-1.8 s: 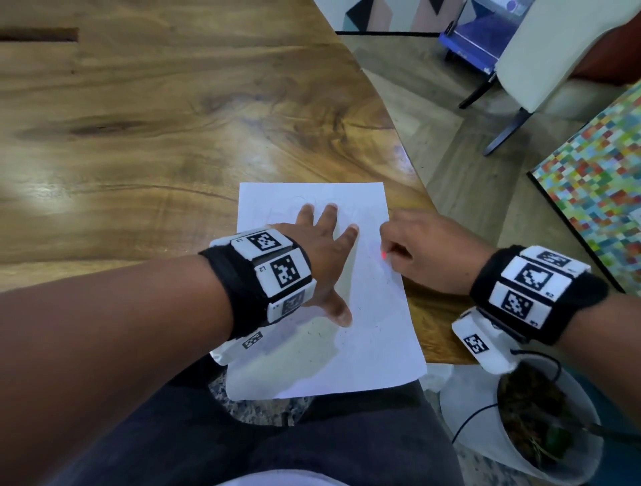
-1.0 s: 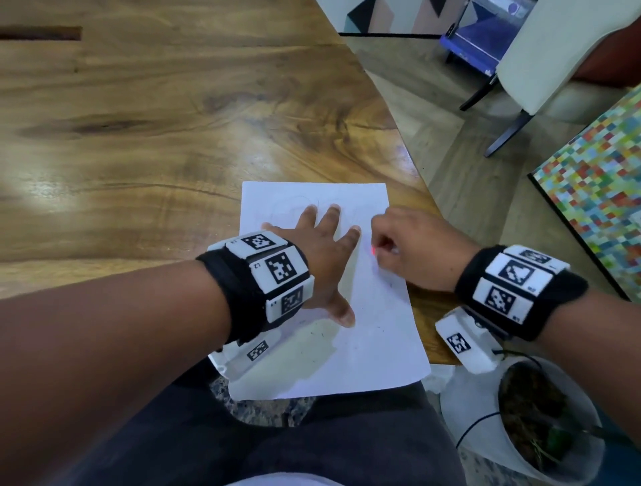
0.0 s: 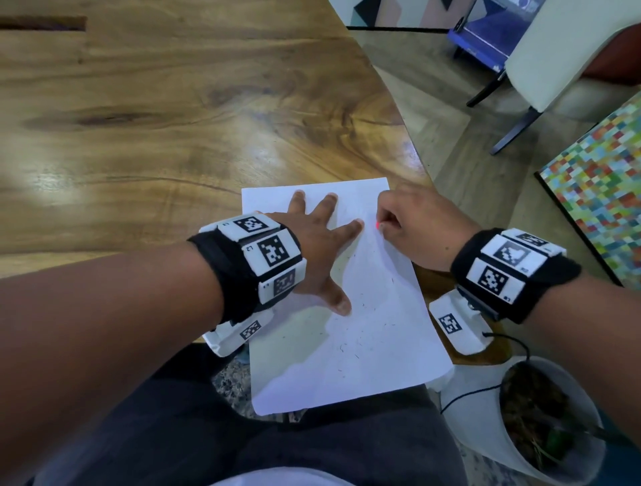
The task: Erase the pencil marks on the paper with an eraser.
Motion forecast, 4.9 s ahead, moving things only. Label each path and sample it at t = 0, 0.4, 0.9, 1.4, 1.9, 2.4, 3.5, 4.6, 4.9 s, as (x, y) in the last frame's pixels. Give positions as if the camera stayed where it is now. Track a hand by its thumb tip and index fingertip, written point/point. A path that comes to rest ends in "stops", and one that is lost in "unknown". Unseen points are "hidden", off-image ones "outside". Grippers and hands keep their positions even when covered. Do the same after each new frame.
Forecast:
small pink eraser: (379, 225) (376, 229) (368, 233) (361, 240) (355, 239) (353, 251) (370, 222) (378, 204) (365, 242)
left hand: (350, 311)/(360, 217) (343, 310)/(360, 218) (343, 311)/(352, 212) (343, 309)/(345, 209) (342, 309)/(344, 210) (342, 309)/(346, 210) (344, 309)/(348, 211) (344, 310)/(359, 221) (343, 309)/(350, 213)
right hand: (384, 221)/(386, 226) (380, 224)/(381, 230) (371, 230)/(374, 236) (365, 234)/(368, 239) (358, 235)/(363, 238) (357, 246)/(356, 247) (377, 218)/(377, 225) (384, 198)/(384, 205) (371, 234)/(374, 239)

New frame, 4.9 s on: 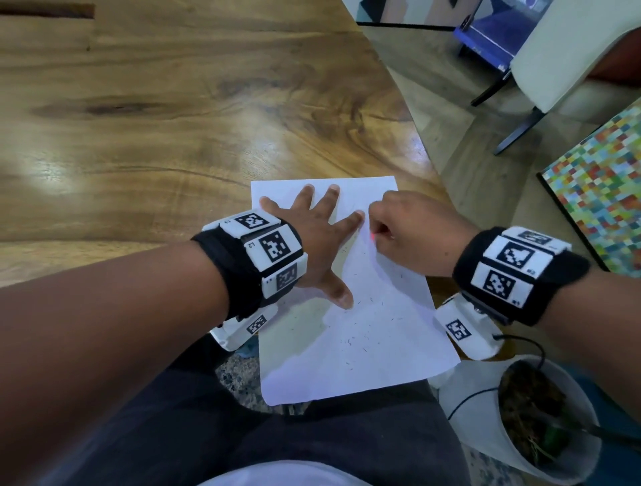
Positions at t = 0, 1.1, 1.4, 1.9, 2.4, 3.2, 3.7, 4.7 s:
small pink eraser: (374, 236) (362, 241) (369, 189) (362, 195) (351, 198) (353, 206) (347, 208) (348, 211)
left hand: (351, 303)/(359, 208) (350, 303)/(343, 199) (352, 300)/(345, 201) (344, 275)/(337, 191) (346, 278)/(335, 192) (334, 294)/(332, 193) (336, 293)/(325, 193) (336, 294)/(326, 193)
right hand: (380, 229)/(382, 234) (365, 236)/(371, 240) (375, 184)/(375, 191) (368, 190)/(369, 197) (355, 192)/(357, 199) (357, 197)/(361, 203) (351, 202)/(354, 207) (353, 206)/(357, 211)

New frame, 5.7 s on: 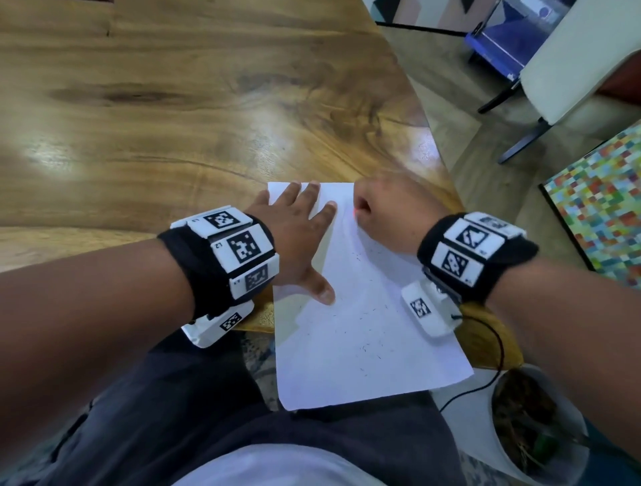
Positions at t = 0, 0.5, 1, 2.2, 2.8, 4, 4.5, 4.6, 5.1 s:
small pink eraser: (357, 214) (343, 231) (337, 239) (348, 251) (348, 245) (354, 219) (352, 214) (348, 225) (354, 236)
white sheet of paper: (356, 285) (356, 284) (356, 285) (355, 284) (356, 284) (375, 279) stops
right hand: (363, 207)/(365, 214) (348, 219)/(353, 226) (341, 228)/(345, 232) (352, 242)/(356, 248) (350, 239)/(357, 242) (359, 214)/(363, 222) (358, 209)/(363, 215) (353, 220)/(360, 226) (362, 228)/(367, 234)

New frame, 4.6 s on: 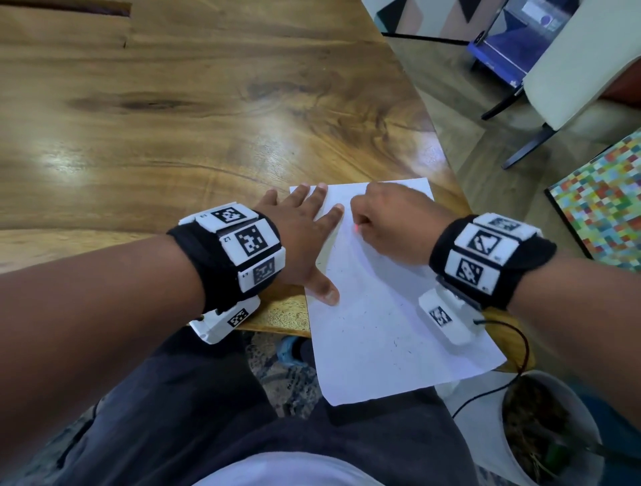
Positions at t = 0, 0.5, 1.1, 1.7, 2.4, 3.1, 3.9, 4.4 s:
small pink eraser: (358, 227) (363, 238) (335, 257) (333, 279) (342, 240) (335, 231) (320, 288) (344, 232)
left hand: (337, 296)/(338, 199) (337, 297)/(339, 199) (337, 298)/(335, 204) (326, 310)/(330, 204) (325, 310)/(329, 205) (325, 312)/(320, 207) (324, 311)/(318, 205) (325, 271)/(307, 188)
right hand: (361, 222)/(369, 228) (371, 230)/(376, 235) (341, 254)/(347, 256) (336, 276)/(346, 279) (346, 233)/(350, 240) (336, 224)/(339, 230) (323, 285)/(333, 286) (353, 228)/(354, 233)

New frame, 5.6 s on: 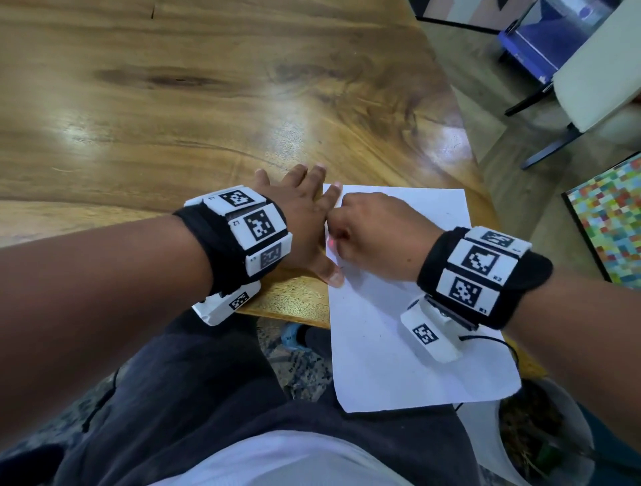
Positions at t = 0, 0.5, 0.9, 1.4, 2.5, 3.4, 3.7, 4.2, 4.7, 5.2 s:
small pink eraser: (332, 243) (340, 247) (356, 218) (366, 205) (376, 195) (378, 208) (358, 245) (371, 234) (371, 240) (363, 246)
left hand: (343, 279)/(335, 180) (342, 280)/(335, 180) (341, 280)/(334, 180) (339, 281)/(347, 186) (339, 282)/(350, 189) (338, 283)/(351, 189) (337, 284)/(351, 190) (337, 283)/(351, 189) (339, 281)/(365, 195) (338, 283)/(364, 195)
right hand: (334, 231)/(336, 239) (345, 239)/(346, 242) (363, 212)/(364, 217) (370, 198)/(370, 204) (381, 190)/(382, 197) (382, 203)/(384, 211) (363, 237)/(371, 243) (374, 227)/(377, 231) (374, 232)/(376, 231) (367, 237)/(377, 243)

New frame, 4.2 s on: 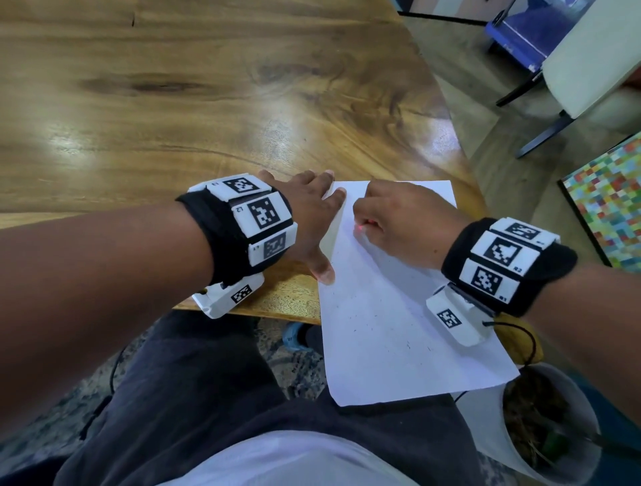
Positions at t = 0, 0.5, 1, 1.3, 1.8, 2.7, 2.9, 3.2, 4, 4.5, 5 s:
small pink eraser: (360, 228) (359, 234) (351, 240) (375, 199) (384, 194) (359, 231) (351, 278) (378, 212) (358, 243) (358, 262) (376, 256)
white sheet of paper: (405, 282) (404, 283) (404, 283) (404, 283) (407, 264) (406, 252) stops
left hand: (328, 279)/(338, 185) (329, 277)/(352, 190) (329, 278)/(351, 190) (331, 277)/(351, 189) (338, 258)/(349, 189) (339, 278)/(345, 187) (339, 285)/(345, 187) (337, 285)/(346, 188) (337, 285)/(348, 189) (335, 284)/(354, 193) (338, 285)/(367, 202)
right hand: (361, 222)/(365, 225) (362, 226)/(364, 225) (355, 232)/(365, 237) (382, 193)/(387, 202) (392, 191)/(389, 198) (361, 222)/(364, 226) (353, 271)/(361, 278) (386, 203)/(389, 212) (361, 239)/(373, 244) (361, 255)/(367, 259) (383, 248)/(389, 253)

